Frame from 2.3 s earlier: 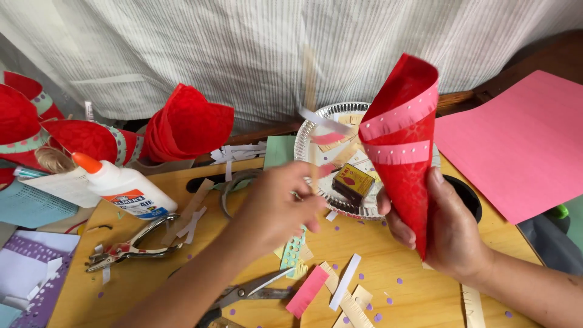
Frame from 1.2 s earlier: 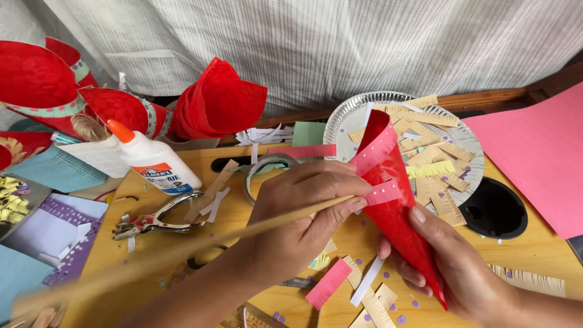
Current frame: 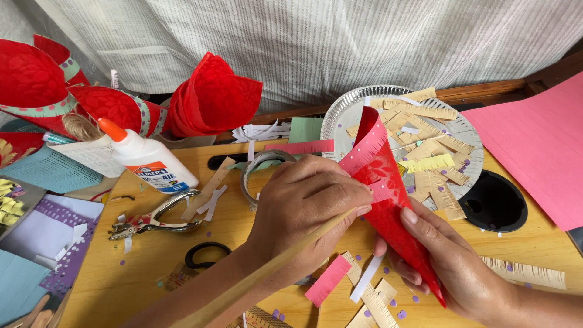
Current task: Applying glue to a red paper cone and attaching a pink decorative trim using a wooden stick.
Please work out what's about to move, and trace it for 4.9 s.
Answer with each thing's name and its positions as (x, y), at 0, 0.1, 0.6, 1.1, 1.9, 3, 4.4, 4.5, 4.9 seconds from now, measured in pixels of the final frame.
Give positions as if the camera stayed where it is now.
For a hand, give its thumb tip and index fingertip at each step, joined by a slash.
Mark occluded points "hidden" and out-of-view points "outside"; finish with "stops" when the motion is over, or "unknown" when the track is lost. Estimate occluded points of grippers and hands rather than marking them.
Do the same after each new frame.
red paper cone with pink trim: (390, 199) (390, 199) (400, 185) (439, 147) (431, 150) (424, 153) (418, 157) (418, 156) (397, 176)
long wooden stick: (273, 266) (273, 266) (239, 136) (282, 139) (294, 190) (298, 200) (302, 206) (302, 205) (261, 240)
left hand: (362, 193)/(369, 199) (363, 192)/(370, 200) (361, 197)/(361, 200) (358, 214)/(360, 215) (355, 220)/(361, 221) (354, 219)/(361, 221) (355, 217)/(361, 221) (356, 218)/(361, 220) (353, 192)/(363, 185)
right hand: (403, 210)/(380, 225) (403, 211)/(380, 226) (420, 201)/(395, 221) (466, 156)/(426, 174) (461, 160)/(418, 176) (450, 166)/(417, 188) (444, 172)/(415, 186) (443, 172)/(412, 185) (419, 190)/(401, 206)

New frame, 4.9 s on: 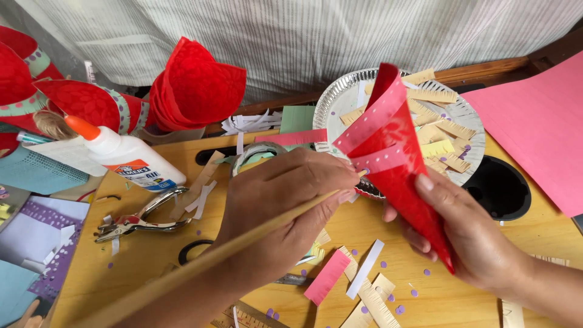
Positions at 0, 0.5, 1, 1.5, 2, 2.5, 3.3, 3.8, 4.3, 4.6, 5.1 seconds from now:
red paper cone with pink trim: (394, 164) (385, 176) (385, 177) (385, 176) (386, 176) (386, 177) (384, 175) (438, 123) (494, 93) (509, 86) (506, 87)
long wooden stick: (246, 241) (283, 257) (293, 258) (303, 258) (303, 259) (289, 255) (192, 124) (251, 150) (341, 164) (374, 112) (358, 115)
small purple paper dot: (367, 171) (373, 175) (373, 175) (373, 174) (373, 174) (374, 176) (386, 166) (453, 106) (527, 61) (544, 51) (543, 49)
left hand: (345, 185)/(355, 177) (357, 191)/(365, 191) (360, 190)/(367, 192) (357, 194)/(369, 191) (359, 194)/(370, 192) (361, 192)/(368, 189) (330, 182)/(333, 170) (354, 201)/(362, 196) (396, 212)/(403, 210) (408, 175)/(412, 172) (415, 214)/(415, 212)
right hand: (417, 178)/(399, 195) (401, 199)/(376, 197) (401, 200)/(375, 196) (401, 202)/(375, 197) (401, 202)/(377, 200) (402, 202)/(376, 199) (409, 192)/(373, 197) (466, 142)/(422, 160) (524, 107)/(470, 109) (538, 97)/(484, 101) (538, 96)/(487, 98)

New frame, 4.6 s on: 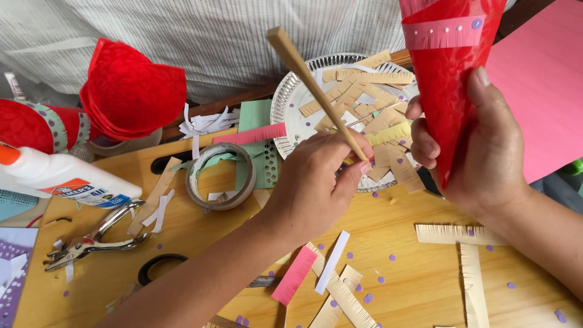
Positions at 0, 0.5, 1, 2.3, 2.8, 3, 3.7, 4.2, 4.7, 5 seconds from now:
red paper cone with pink trim: (448, 62) (446, 63) (386, 106) (334, 192) (331, 213) stops
long wooden stick: (323, 100) (303, 105) (271, 153) (56, 199) (230, 271) (232, 268) (267, 275) (277, 287) (270, 286) (255, 278)
small purple paper dot: (476, 24) (475, 22) (393, 78) (320, 177) (310, 194) (309, 194) hidden hidden hidden hidden
left hand: (363, 161)/(366, 158) (367, 201)/(369, 199) (309, 235)/(310, 237) (260, 229)/(275, 214) (281, 246)/(286, 232) (281, 244)/(284, 233) (283, 247)/(291, 236) (280, 247)/(294, 236) (303, 258)/(289, 243) (284, 239)/(286, 240)
right hand: (475, 71)/(429, 79) (474, 70)/(430, 76) (414, 117)/(379, 126) (355, 199)/(332, 208) (346, 210)/(342, 256) (346, 211)/(343, 260) (345, 212)/(340, 252) (345, 211)/(343, 258) (345, 212)/(343, 260) (345, 211)/(341, 256)

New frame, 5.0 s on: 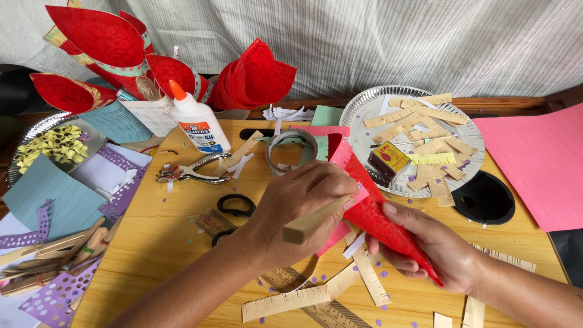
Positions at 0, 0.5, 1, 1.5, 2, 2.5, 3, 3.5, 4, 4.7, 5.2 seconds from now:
red paper cone with pink trim: (373, 208) (373, 209) (373, 209) (372, 210) (373, 209) (373, 209) (373, 210) (371, 208) (404, 161) (398, 163) (385, 177)
long wooden stick: (321, 215) (317, 201) (303, 174) (300, 164) (297, 157) (292, 152) (282, 140) (272, 134) (305, 147) (339, 189) (257, 141)
small purple paper dot: hidden (359, 188) (358, 189) (359, 189) (358, 189) (358, 189) (358, 189) (359, 188) (408, 139) (401, 141) (387, 155)
small purple paper dot: hidden hidden hidden hidden hidden hidden (352, 195) (353, 195) (399, 142) (392, 145) (379, 159)
small purple paper dot: hidden hidden hidden hidden hidden hidden hidden hidden hidden (377, 241) (364, 189)
left hand: (347, 196)/(350, 195) (349, 193)/(348, 191) (346, 193)/(347, 187) (345, 194)/(347, 188) (348, 194)/(347, 187) (346, 193)/(348, 185) (342, 190)/(346, 184) (340, 187)/(342, 183) (349, 208)/(351, 205) (371, 233)/(374, 229) (343, 184)/(347, 181)
right hand: (387, 206)/(372, 243) (387, 207)/(371, 245) (387, 206)/(372, 248) (387, 207)/(372, 247) (386, 208)/(372, 246) (387, 208)/(372, 247) (387, 208)/(371, 246) (388, 208)/(373, 251) (426, 163)/(397, 205) (419, 166)/(393, 196) (409, 177)/(386, 218)

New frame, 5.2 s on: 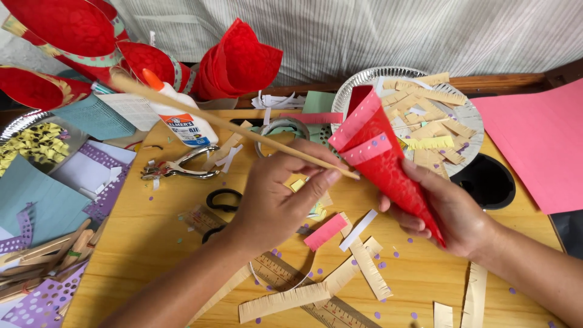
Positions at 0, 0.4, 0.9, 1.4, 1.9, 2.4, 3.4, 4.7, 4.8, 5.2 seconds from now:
red paper cone with pink trim: (381, 162) (374, 177) (372, 180) (371, 181) (371, 181) (372, 181) (370, 181) (371, 182) (371, 182) (374, 167)
long wooden stick: (241, 130) (233, 138) (255, 157) (258, 162) (258, 164) (253, 166) (244, 159) (246, 159) (241, 157) (210, 122)
small purple paper dot: (383, 138) (368, 156) (365, 160) (364, 160) (364, 160) (364, 160) (364, 160) (363, 162) (364, 162) (382, 153)
small purple paper dot: (374, 143) (361, 162) (357, 165) (356, 165) (357, 166) (357, 166) (356, 166) (356, 168) (357, 168) (374, 157)
small purple paper dot: (358, 177) (349, 168) (347, 171) (346, 171) (346, 171) (346, 171) (345, 171) (344, 173) (344, 173) (366, 161)
left hand: (336, 172)/(340, 168) (331, 165)/(337, 163) (333, 173)/(337, 167) (333, 173)/(337, 166) (334, 171)/(336, 167) (333, 173)/(335, 168) (331, 170)/(332, 169) (334, 173)/(333, 172) (331, 170)/(333, 170) (314, 155)/(318, 158)
right hand: (406, 161)/(383, 204) (395, 177)/(375, 220) (391, 179)/(375, 228) (390, 181)/(374, 221) (390, 182)/(374, 225) (390, 181)/(376, 226) (391, 182)/(375, 228) (391, 183)/(376, 227) (391, 182)/(376, 229) (402, 186)/(379, 194)

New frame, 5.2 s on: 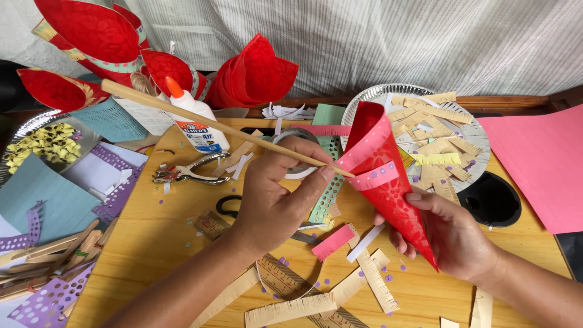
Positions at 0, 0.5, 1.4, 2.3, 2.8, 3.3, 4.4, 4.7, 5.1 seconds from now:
red paper cone with pink trim: (383, 180) (400, 168) (391, 175) (384, 184) stops
long wooden stick: (232, 130) (264, 118) (302, 133) (281, 232) (291, 259) (299, 261) (295, 260) (294, 261) (285, 258)
small purple paper dot: (391, 167) (419, 149) (408, 155) (393, 165) stops
small purple paper dot: (383, 170) (410, 151) (400, 159) (384, 170) stops
small purple paper dot: (374, 174) (400, 153) (391, 161) (376, 173) (374, 175) stops
left hand: (330, 166)/(333, 169) (338, 181)/(337, 182) (302, 174)/(304, 178) (344, 184)/(358, 183) (347, 182)/(359, 189) (349, 187)/(359, 191) (348, 183)/(354, 194) (348, 184)/(354, 194) (344, 181)/(348, 196)
right hand: (410, 200)/(387, 206) (415, 184)/(395, 200) (407, 191)/(377, 195) (396, 201)/(382, 210) (394, 202)/(381, 211) (394, 202)/(380, 212) stops

